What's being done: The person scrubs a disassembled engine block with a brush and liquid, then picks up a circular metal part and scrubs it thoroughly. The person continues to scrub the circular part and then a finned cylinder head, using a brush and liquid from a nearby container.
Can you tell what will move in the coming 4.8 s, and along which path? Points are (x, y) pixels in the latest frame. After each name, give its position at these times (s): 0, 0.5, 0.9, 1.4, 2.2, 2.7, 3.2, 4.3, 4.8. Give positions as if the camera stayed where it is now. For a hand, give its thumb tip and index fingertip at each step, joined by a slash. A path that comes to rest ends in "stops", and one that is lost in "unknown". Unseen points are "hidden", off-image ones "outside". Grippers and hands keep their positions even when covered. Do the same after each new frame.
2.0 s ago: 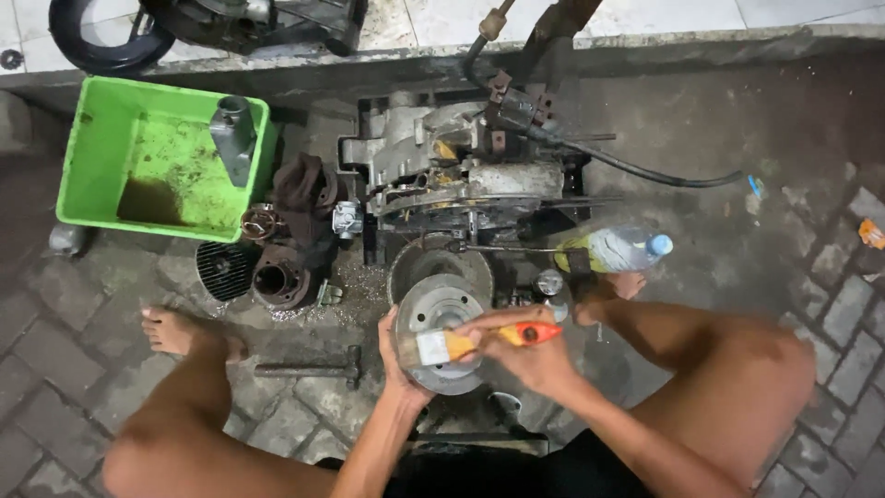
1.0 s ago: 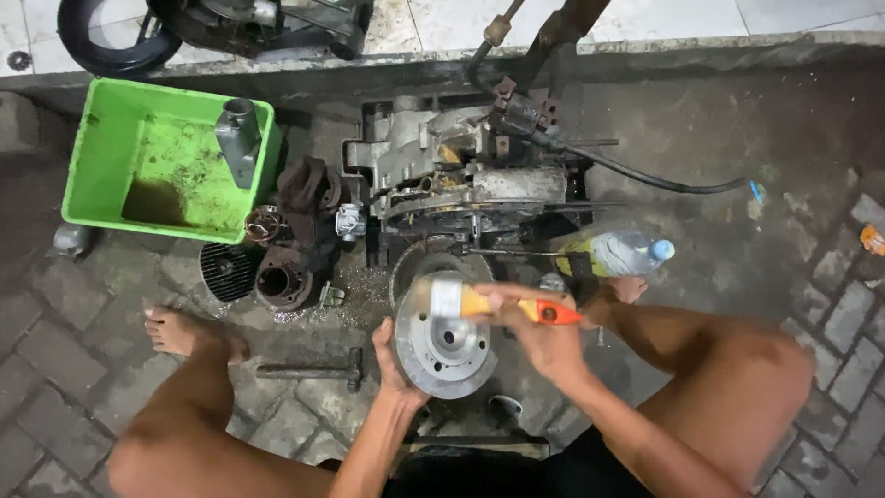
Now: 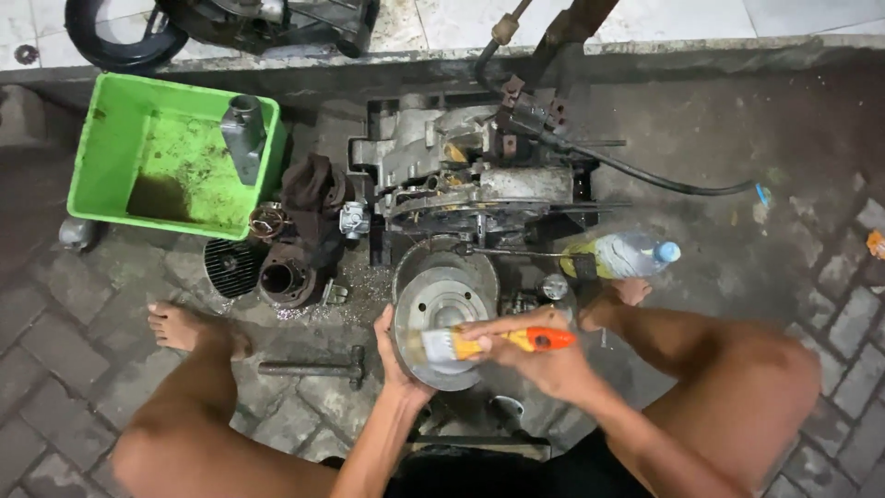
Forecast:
round finned metal cylinder head: (444, 329) (414, 314) (409, 320) (444, 346) (443, 335) (443, 328) (444, 332) (448, 335) (438, 334)
paintbrush with orange-yellow handle: (488, 342) (503, 334) (527, 302) (504, 304) (500, 321) (501, 310) (489, 335) (507, 312) (511, 304)
left hand: (390, 303)/(440, 296) (381, 298)/(429, 291) (386, 293)/(427, 289) (383, 292)/(417, 287) (387, 293)/(419, 290) (400, 291)/(437, 287) (398, 298)/(436, 294) (401, 303)/(439, 298) (392, 313)/(429, 298)
right hand: (482, 341)/(471, 326) (499, 334)/(486, 321) (518, 304)/(506, 293) (498, 298)/(487, 289) (481, 323)/(469, 319) (494, 321)/(489, 310) (479, 333)/(468, 316) (494, 314)/(486, 308) (499, 306)/(489, 296)

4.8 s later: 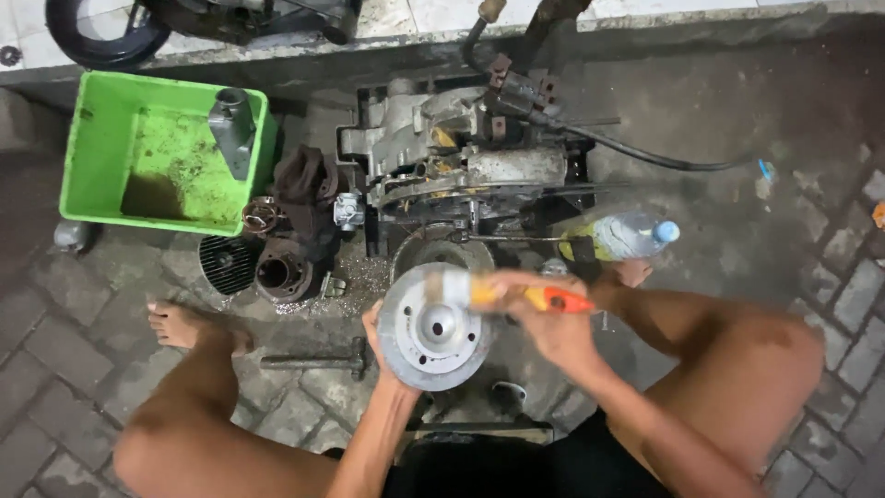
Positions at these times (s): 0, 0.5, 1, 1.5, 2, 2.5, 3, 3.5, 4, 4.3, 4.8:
round finned metal cylinder head: (436, 326) (399, 319) (423, 309) (419, 304) (425, 299) (440, 301) (455, 306) (456, 318) (439, 312) (433, 315) (398, 313)
paintbrush with orange-yellow handle: (506, 295) (513, 323) (473, 336) (482, 358) (474, 355) (507, 345) (531, 325) (542, 301) (507, 362) (503, 319) (510, 298)
left hand: (388, 307)/(427, 290) (374, 296)/(415, 279) (361, 296)/(405, 279) (364, 297)/(406, 277) (360, 296)/(418, 276) (379, 297)/(426, 287) (403, 332)/(410, 294) (371, 327)/(412, 308) (370, 281)/(417, 272) (366, 302)/(419, 291) (344, 314)/(379, 285)
right hand: (493, 298)/(484, 288) (506, 329)/(492, 320) (468, 339)/(455, 334) (467, 357)/(441, 318) (443, 352)/(457, 307) (488, 326)/(475, 306) (487, 332)/(501, 310) (484, 318)/(516, 324) (455, 325)/(469, 321) (458, 321)/(487, 335) (494, 292)/(483, 307)

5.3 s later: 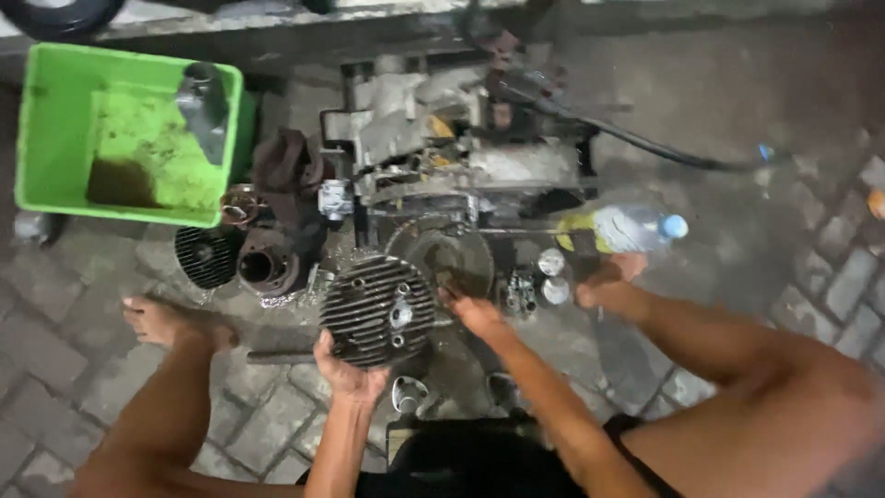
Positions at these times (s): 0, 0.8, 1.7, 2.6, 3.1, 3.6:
round finned metal cylinder head: (376, 310) (375, 316) (439, 321) (424, 292) (413, 299) (412, 286)
paintbrush with orange-yellow handle: (452, 289) (438, 281) (495, 298) (489, 326) (502, 321) (486, 340)
left hand: (319, 320)/(353, 291) (325, 332)/(355, 297) (382, 309)/(423, 298) (403, 298)/(414, 284) (397, 306)/(397, 295) (399, 312)/(414, 297)
right hand: (454, 293)/(449, 300) (434, 294)/(428, 278) (511, 279)/(501, 280) (487, 336)/(478, 329) (495, 334)/(488, 325) (479, 352)/(474, 324)

